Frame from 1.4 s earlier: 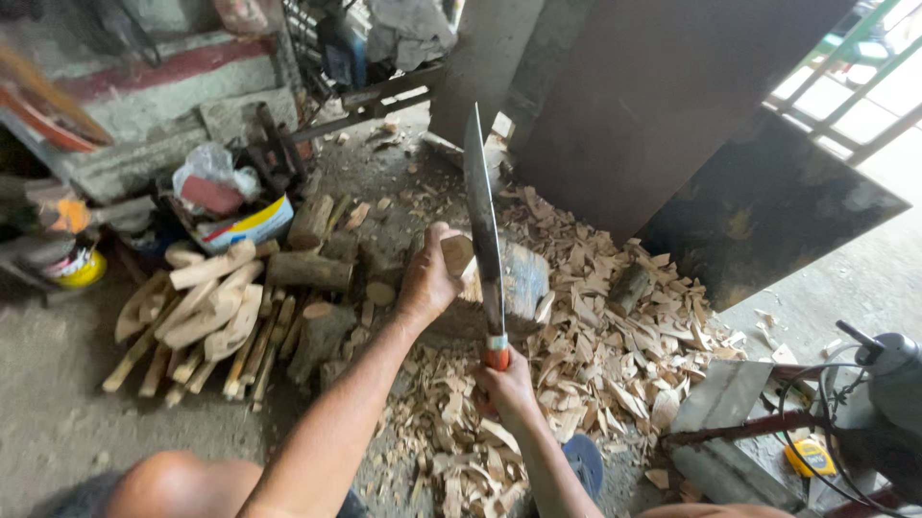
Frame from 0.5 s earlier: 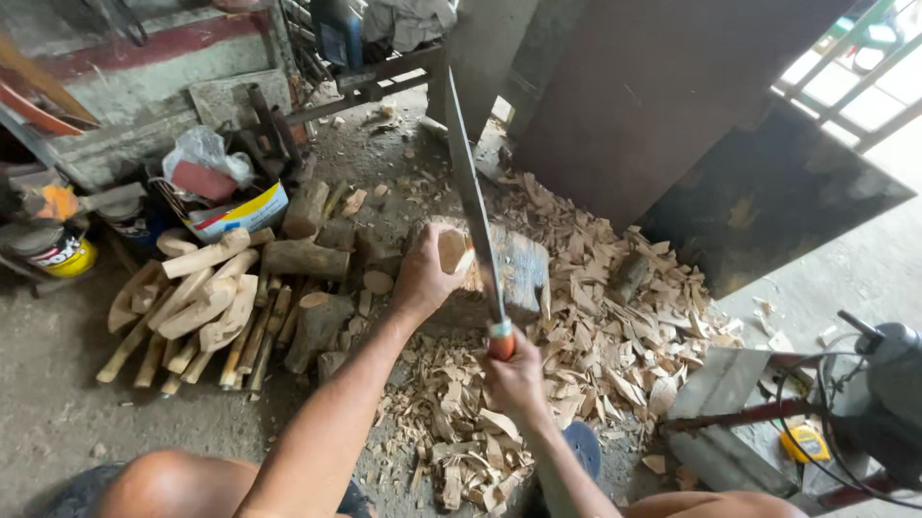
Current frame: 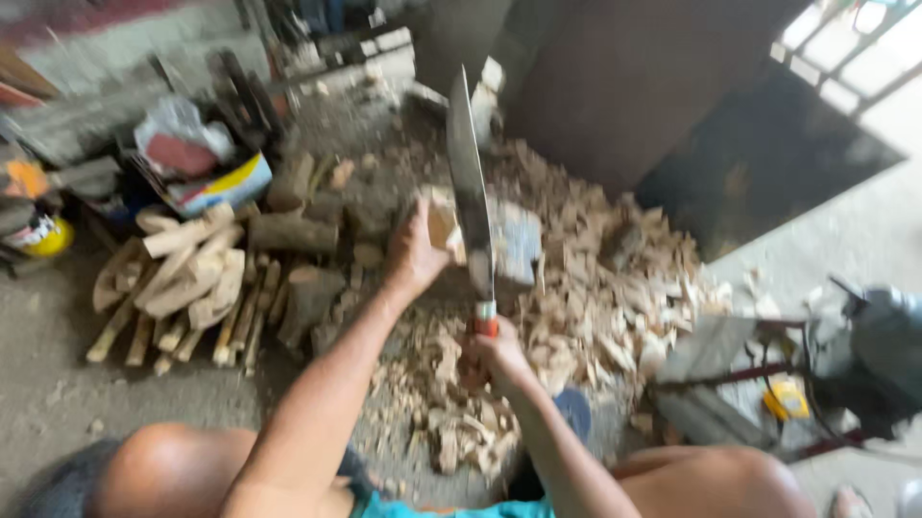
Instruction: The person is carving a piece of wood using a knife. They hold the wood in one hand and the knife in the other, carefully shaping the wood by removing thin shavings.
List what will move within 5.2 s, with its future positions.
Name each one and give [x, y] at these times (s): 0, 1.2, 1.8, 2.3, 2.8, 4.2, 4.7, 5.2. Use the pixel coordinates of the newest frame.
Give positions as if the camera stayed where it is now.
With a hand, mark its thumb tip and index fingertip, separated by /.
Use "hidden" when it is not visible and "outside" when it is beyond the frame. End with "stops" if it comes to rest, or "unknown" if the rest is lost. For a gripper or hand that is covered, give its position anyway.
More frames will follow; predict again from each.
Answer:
machete with orange handle: [474, 213] [507, 253] [469, 211] [473, 216] [471, 228] [505, 185] [488, 201] [471, 194]
right hand: [468, 348]/[472, 338] [485, 338]/[489, 328] [472, 327]/[476, 313] [466, 325]/[472, 305] [475, 337]/[479, 311] [495, 324]/[507, 321] [501, 331]/[505, 316] [485, 334]/[492, 317]

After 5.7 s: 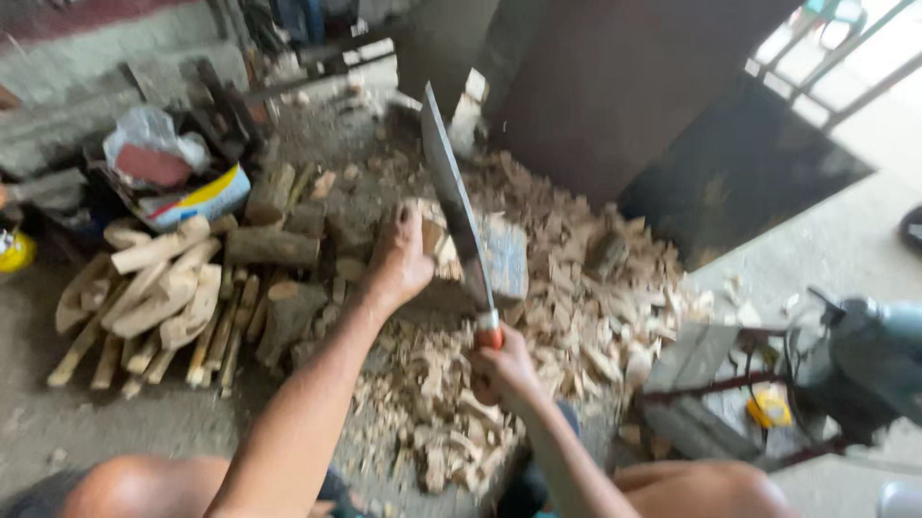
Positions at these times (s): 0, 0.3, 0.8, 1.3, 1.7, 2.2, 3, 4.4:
machete with orange handle: [460, 223] [532, 171] [527, 179] [478, 267] [461, 245] [458, 252] [460, 232] [486, 255]
pale wood piece being carved: [435, 240] [434, 240] [422, 239] [419, 249] [411, 292] [437, 301] [468, 314] [440, 228]
left hand: [422, 252]/[420, 206] [444, 261]/[417, 217] [425, 255]/[396, 217] [424, 264]/[401, 234] [374, 256]/[355, 255] [405, 257]/[387, 261] [444, 300]/[446, 272] [439, 225]/[428, 184]
right hand: [468, 351]/[476, 340] [499, 319]/[505, 317] [497, 312]/[510, 315] [491, 350]/[503, 344] [470, 337]/[483, 327] [492, 353]/[462, 314] [486, 357]/[467, 322] [482, 338]/[494, 324]

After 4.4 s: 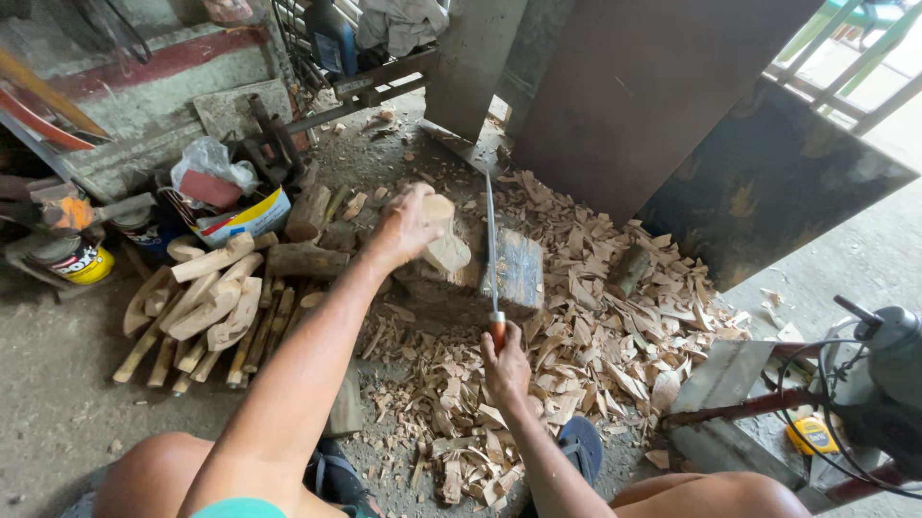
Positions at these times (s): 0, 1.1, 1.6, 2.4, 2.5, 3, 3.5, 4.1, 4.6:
machete with orange handle: [493, 262] [615, 231] [470, 243] [470, 237] [534, 159] [481, 276] [463, 250] [458, 268] [445, 256]
pale wood piece being carved: [442, 235] [438, 226] [439, 220] [440, 221] [443, 223] [433, 243] [443, 236] [426, 251] [425, 243]
left hand: [442, 232]/[431, 195] [438, 201]/[413, 180] [442, 202]/[419, 173] [444, 207]/[421, 176] [443, 209]/[420, 173] [425, 217]/[403, 191] [444, 218]/[420, 183] [422, 224]/[401, 204] [394, 184]/[393, 195]
right hand: [489, 341]/[502, 328] [531, 301]/[539, 303] [463, 338]/[468, 330] [464, 335]/[470, 325] [507, 293]/[510, 284] [473, 361]/[480, 355] [472, 331]/[468, 314] [471, 354]/[480, 345] [471, 344]/[478, 343]

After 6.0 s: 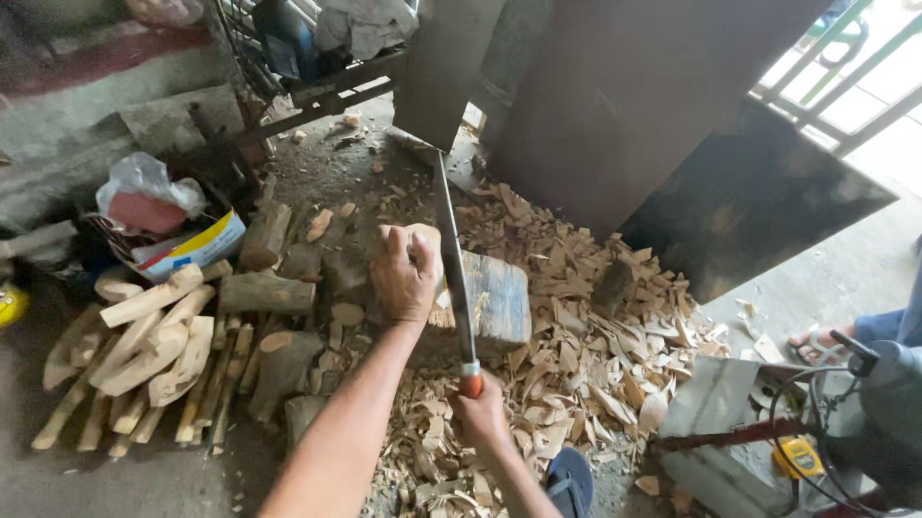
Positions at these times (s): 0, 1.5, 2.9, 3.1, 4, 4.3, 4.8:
machete with orange handle: [455, 273] [556, 206] [453, 290] [454, 291] [588, 220] [454, 288] [479, 271]
pale wood piece being carved: [425, 256] [421, 256] [435, 262] [423, 268] [424, 284] [414, 267] [444, 277]
left hand: [422, 230]/[409, 232] [399, 222]/[392, 229] [427, 222]/[418, 230] [418, 221]/[407, 229] [410, 236]/[400, 241] [403, 231]/[385, 223] [430, 241]/[429, 241]
right hand: [453, 387]/[459, 373] [503, 354]/[505, 363] [456, 391]/[455, 384] [461, 424]/[466, 422] [487, 381]/[488, 388] [458, 420]/[463, 413] [479, 399]/[486, 389]

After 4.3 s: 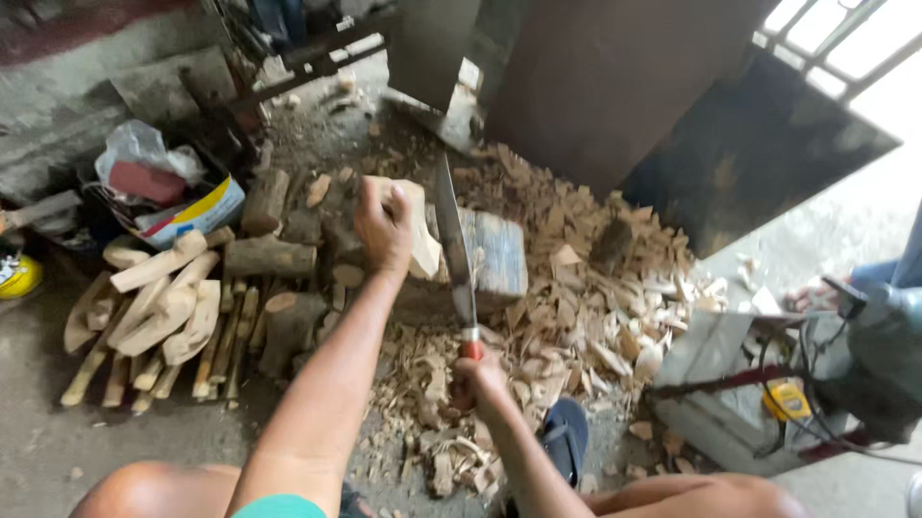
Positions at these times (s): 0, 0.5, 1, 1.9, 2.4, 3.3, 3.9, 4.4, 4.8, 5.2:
machete with orange handle: [457, 256] [481, 237] [496, 209] [451, 248] [447, 246] [460, 253] [458, 263] [523, 176] [445, 242] [490, 252]
pale wood piece being carved: [416, 230] [445, 239] [436, 245] [433, 261] [433, 254] [435, 243] [432, 234] [418, 226] [405, 228] [419, 222]
left hand: [406, 195]/[388, 187] [432, 203]/[431, 205] [426, 191]/[422, 204] [428, 234]/[416, 243] [428, 226]/[415, 237] [428, 194]/[414, 205] [424, 185]/[414, 197] [393, 169]/[382, 181] [385, 174]/[376, 187] [396, 174]/[387, 187]
right hand: [459, 381]/[464, 375] [479, 360]/[486, 351] [484, 346]/[492, 343] [455, 362]/[461, 357] [462, 343]/[461, 328] [455, 361]/[461, 349] [471, 347]/[470, 340] [501, 321]/[506, 323] [451, 353]/[457, 343] [491, 319]/[474, 322]

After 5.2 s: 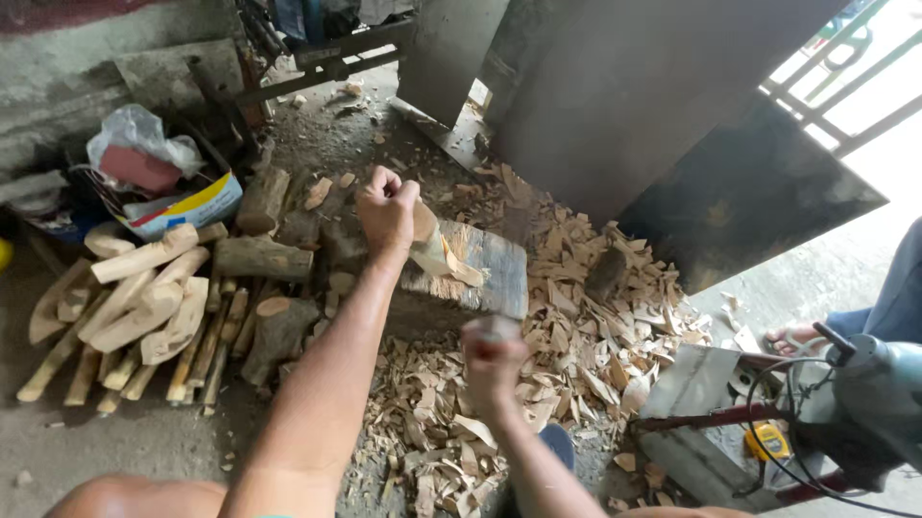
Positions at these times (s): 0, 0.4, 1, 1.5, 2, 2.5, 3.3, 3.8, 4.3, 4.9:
machete with orange handle: [497, 273] [568, 214] [487, 193] [461, 235] [465, 277] [454, 263] [600, 282] [489, 236] [452, 278] [457, 279]
pale wood piece being carved: [426, 237] [427, 248] [426, 234] [436, 225] [448, 291] [449, 277] [436, 253] [439, 252] [431, 266] [443, 273]
left hand: [408, 188]/[397, 200] [413, 197]/[401, 208] [411, 176]/[396, 187] [432, 185]/[418, 192] [437, 264]/[442, 264] [439, 241]/[443, 243] [425, 208]/[426, 212] [430, 204]/[429, 210] [428, 214]/[428, 220] [445, 217]/[445, 223]
right hand: [495, 342]/[477, 344] [508, 328]/[518, 338] [479, 326]/[486, 330] [442, 367]/[451, 361] [448, 382]/[458, 376] [469, 357]/[462, 361] [492, 339]/[493, 338] [472, 366]/[479, 362] [439, 391]/[445, 382] [434, 388]/[442, 379]

